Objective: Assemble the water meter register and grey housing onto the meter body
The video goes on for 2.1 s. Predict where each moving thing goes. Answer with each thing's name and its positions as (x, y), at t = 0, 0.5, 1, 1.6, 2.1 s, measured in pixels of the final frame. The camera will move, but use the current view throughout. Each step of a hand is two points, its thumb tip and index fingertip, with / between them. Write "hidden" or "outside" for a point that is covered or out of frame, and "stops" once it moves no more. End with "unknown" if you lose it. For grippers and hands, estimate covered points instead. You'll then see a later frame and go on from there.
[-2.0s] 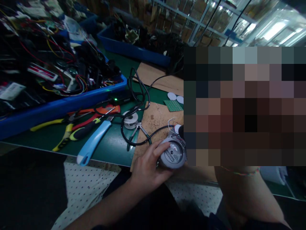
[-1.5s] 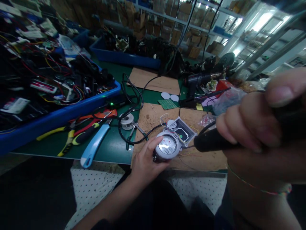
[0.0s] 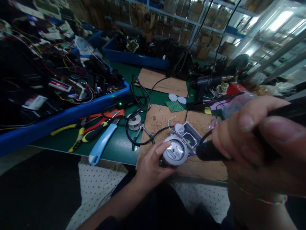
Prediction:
black electric screwdriver: (237, 141) (229, 143) (203, 125) (182, 111) (177, 106)

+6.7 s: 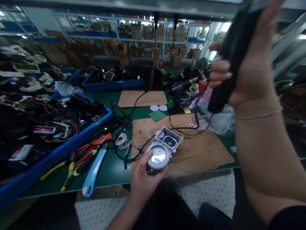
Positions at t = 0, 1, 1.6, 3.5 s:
grey plastic meter housing: (164, 148) (169, 147) (169, 139) (133, 138)
round metal water meter: (157, 157) (158, 156) (163, 160) (157, 157)
left hand: (162, 166)/(151, 152) (166, 159)/(151, 143) (165, 153)/(145, 135) (142, 153)/(124, 144)

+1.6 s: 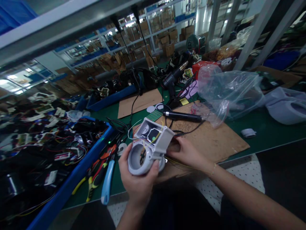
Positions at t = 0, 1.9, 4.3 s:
grey plastic meter housing: (148, 146) (140, 160) (145, 128)
round metal water meter: (160, 164) (149, 158) (146, 165)
left hand: (155, 158)/(130, 145) (141, 159)/(123, 154) (138, 172)/(127, 149)
right hand: (166, 153)/(165, 139) (172, 164)/(163, 159) (185, 206)/(169, 201)

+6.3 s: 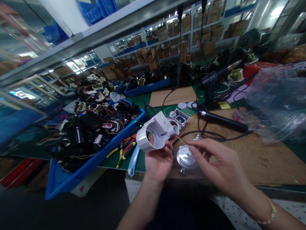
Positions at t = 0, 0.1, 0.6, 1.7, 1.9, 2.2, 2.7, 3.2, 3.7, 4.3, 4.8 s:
grey plastic meter housing: (155, 133) (157, 133) (190, 138) (156, 122) (156, 126) (160, 133) (162, 134) (166, 133) (165, 131) stops
thin yellow wire: (182, 139) (183, 140) hidden (217, 149) (214, 151) (178, 147) (182, 145) (187, 143) (186, 141) (183, 141) (182, 141)
left hand: (154, 138)/(165, 131) (156, 137)/(164, 131) (185, 139)/(168, 122) (155, 131)/(162, 122) (158, 134)/(163, 126) (161, 140)/(167, 134) (164, 142)/(168, 137) (168, 141)/(174, 137) (167, 139)/(173, 135) (163, 139)/(172, 136) (162, 139)/(173, 136)
right hand: (192, 150)/(189, 145) (193, 150)/(190, 147) (214, 139)/(216, 140) (233, 149)/(229, 146) (218, 153)/(215, 150) (188, 151)/(186, 154) (178, 146)/(179, 149) (183, 142)/(183, 145) (183, 141)/(180, 141) (179, 140)/(177, 141) (178, 140)/(178, 142)

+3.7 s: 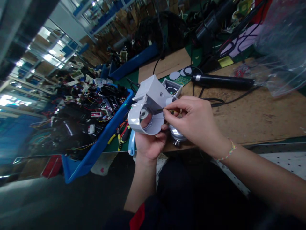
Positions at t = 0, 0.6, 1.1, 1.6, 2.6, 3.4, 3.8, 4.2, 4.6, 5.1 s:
grey plastic meter housing: (149, 105) (148, 104) (149, 104) (149, 104) (149, 104) (170, 104) (193, 112) (199, 112) (201, 113) (201, 114)
left hand: (153, 114)/(160, 108) (150, 115)/(159, 109) (150, 115)/(160, 110) (150, 116)/(161, 111) (152, 115)/(161, 110) (156, 109)/(162, 104) (181, 116)/(167, 92) (182, 115)/(170, 88) (186, 99)/(189, 93) (182, 82)/(182, 85)
right hand: (169, 112)/(166, 113) (165, 112)/(165, 114) (165, 112)/(165, 114) (165, 112)/(165, 113) (165, 113)/(166, 117) (173, 118)/(178, 98) (227, 97)/(195, 107) (202, 107)/(191, 104) (202, 110)/(193, 104) (205, 107)/(194, 106)

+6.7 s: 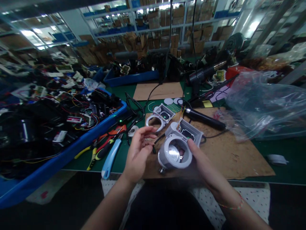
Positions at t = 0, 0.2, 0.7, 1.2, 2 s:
grey plastic meter housing: (183, 143) (176, 145) (178, 150) (176, 150) (180, 147)
left hand: (153, 145)/(153, 129) (165, 168)/(160, 142) (171, 175)/(164, 142) (175, 178)/(163, 145) (179, 176)/(164, 141)
right hand: (188, 141)/(177, 141) (183, 144)/(177, 138) (184, 166)/(188, 141) (186, 161)/(191, 139) (191, 159)/(202, 137)

